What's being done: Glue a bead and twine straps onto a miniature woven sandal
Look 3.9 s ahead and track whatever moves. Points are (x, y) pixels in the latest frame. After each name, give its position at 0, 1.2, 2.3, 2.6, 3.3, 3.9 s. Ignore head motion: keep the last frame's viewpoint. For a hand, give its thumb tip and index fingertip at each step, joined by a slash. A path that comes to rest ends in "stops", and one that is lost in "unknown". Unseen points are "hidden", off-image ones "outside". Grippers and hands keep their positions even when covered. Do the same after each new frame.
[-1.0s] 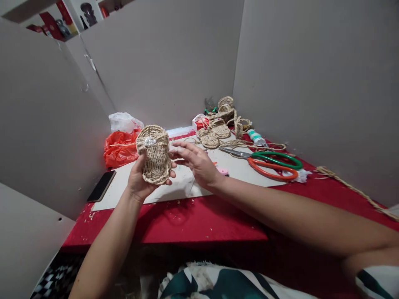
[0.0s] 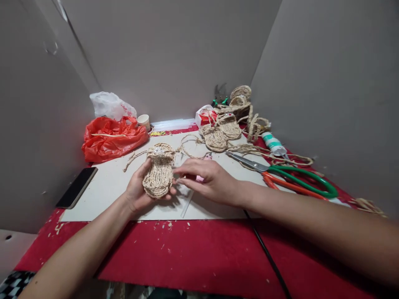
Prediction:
miniature woven sandal with pearl bead: (159, 171) (143, 164) (129, 161) (129, 160) (142, 166) (149, 172)
left hand: (153, 159)/(174, 170) (136, 157)/(153, 158) (112, 151)/(140, 149) (112, 151)/(142, 150) (122, 156)/(153, 154) (132, 159)/(158, 155)
right hand: (181, 179)/(172, 176) (167, 175)/(154, 161) (165, 173)/(171, 173) (166, 172)/(172, 176) (152, 190)/(159, 191) (152, 191)/(162, 193)

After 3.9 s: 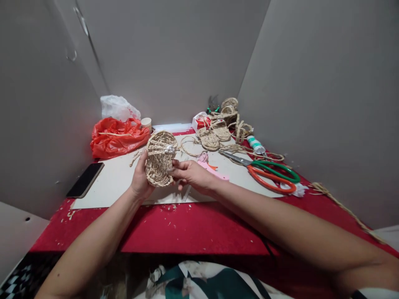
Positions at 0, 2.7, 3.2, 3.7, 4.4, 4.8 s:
miniature woven sandal with pearl bead: (160, 159) (182, 164) (163, 158) (156, 158) (157, 159) (166, 167)
left hand: (147, 147)/(167, 146) (172, 173)/(178, 158) (150, 153)/(167, 150) (141, 149)/(163, 147) (143, 147)/(163, 146) (151, 151)/(174, 156)
right hand: (164, 172)/(170, 177) (176, 163)/(177, 170) (180, 162)/(177, 166) (180, 169)/(172, 159) (175, 159)/(178, 161) (164, 169)/(166, 176)

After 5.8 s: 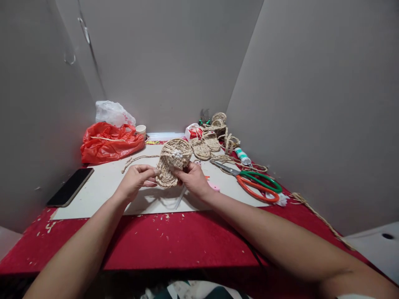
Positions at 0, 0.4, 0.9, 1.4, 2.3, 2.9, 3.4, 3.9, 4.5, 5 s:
miniature woven sandal with pearl bead: (173, 164) (172, 165) (170, 168) (171, 165) (170, 167) (165, 172) (163, 179) stops
left hand: (160, 172)/(158, 174) (160, 174)/(157, 177) (156, 177)/(155, 182) (150, 163)/(155, 173) (162, 172)/(159, 178) (147, 160)/(143, 162) (168, 178)/(158, 190) (172, 182)/(160, 194) (172, 181)/(168, 195) (172, 190)/(163, 196)
right hand: (168, 169)/(175, 173) (168, 171)/(173, 174) (168, 174)/(171, 176) (168, 170)/(170, 171) (168, 171)/(169, 173) (168, 171)/(175, 179) (164, 176)/(166, 184) (166, 177)/(174, 186) (166, 170)/(172, 183) (162, 181)/(170, 186)

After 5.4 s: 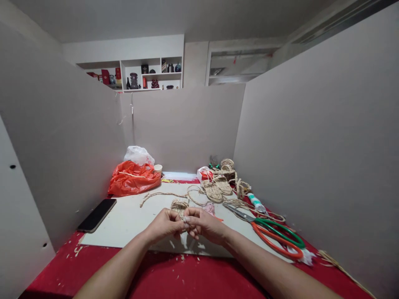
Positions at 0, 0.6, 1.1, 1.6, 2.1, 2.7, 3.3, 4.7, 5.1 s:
left hand: (192, 226)/(179, 230) (187, 217)/(177, 225) (176, 204)/(172, 208) (181, 213)/(175, 222) (174, 212)/(174, 220) (174, 208)/(175, 216) (178, 203)/(177, 211) (198, 230)/(193, 246) (185, 215)/(183, 218)
right hand: (184, 219)/(186, 222) (184, 212)/(187, 220) (184, 209)/(187, 219) (186, 204)/(182, 216) (178, 219)/(170, 210) (173, 248)/(172, 206) (193, 228)/(193, 237) (197, 231)/(201, 235) (202, 219)/(205, 225)

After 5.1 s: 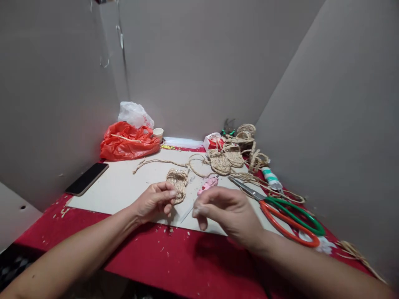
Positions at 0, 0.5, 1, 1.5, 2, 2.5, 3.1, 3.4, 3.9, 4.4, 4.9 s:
left hand: (177, 190)/(174, 192) (177, 193)/(176, 199) (175, 189)/(180, 208) (182, 202)/(177, 201) (186, 206)/(180, 199) (189, 194)/(192, 197) (192, 192)/(197, 190) (190, 192)/(196, 190) (192, 190)/(197, 185) (191, 192)/(202, 189) (193, 186)/(193, 190)
right hand: (197, 205)/(200, 209) (185, 195)/(190, 210) (180, 203)/(184, 204) (177, 206)/(182, 206) (180, 203)/(184, 198) (191, 192)/(190, 186) (192, 185)/(186, 170) (192, 187)/(185, 171) (196, 183)/(187, 169) (197, 187)/(187, 170) (197, 187)/(185, 171)

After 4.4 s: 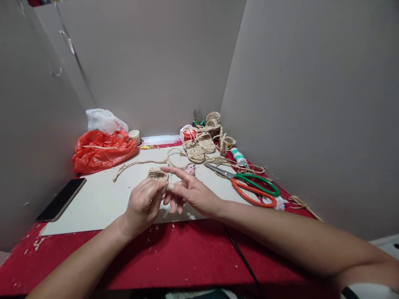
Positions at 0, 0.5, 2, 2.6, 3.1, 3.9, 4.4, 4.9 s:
miniature woven sandal with pearl bead: (156, 183) (156, 183) (156, 183) (156, 183) (156, 183) (156, 183) (155, 184) (154, 174)
left hand: (163, 192)/(171, 187) (164, 185)/(166, 189) (139, 169)/(135, 168) (170, 194)/(164, 171) (170, 198)/(165, 170) (142, 170)/(140, 177) (156, 179)/(150, 176) (148, 174)/(147, 166)
right hand: (167, 185)/(160, 171) (166, 185)/(158, 172) (171, 174)/(168, 167) (164, 195)/(170, 192) (165, 195)/(172, 195) unknown

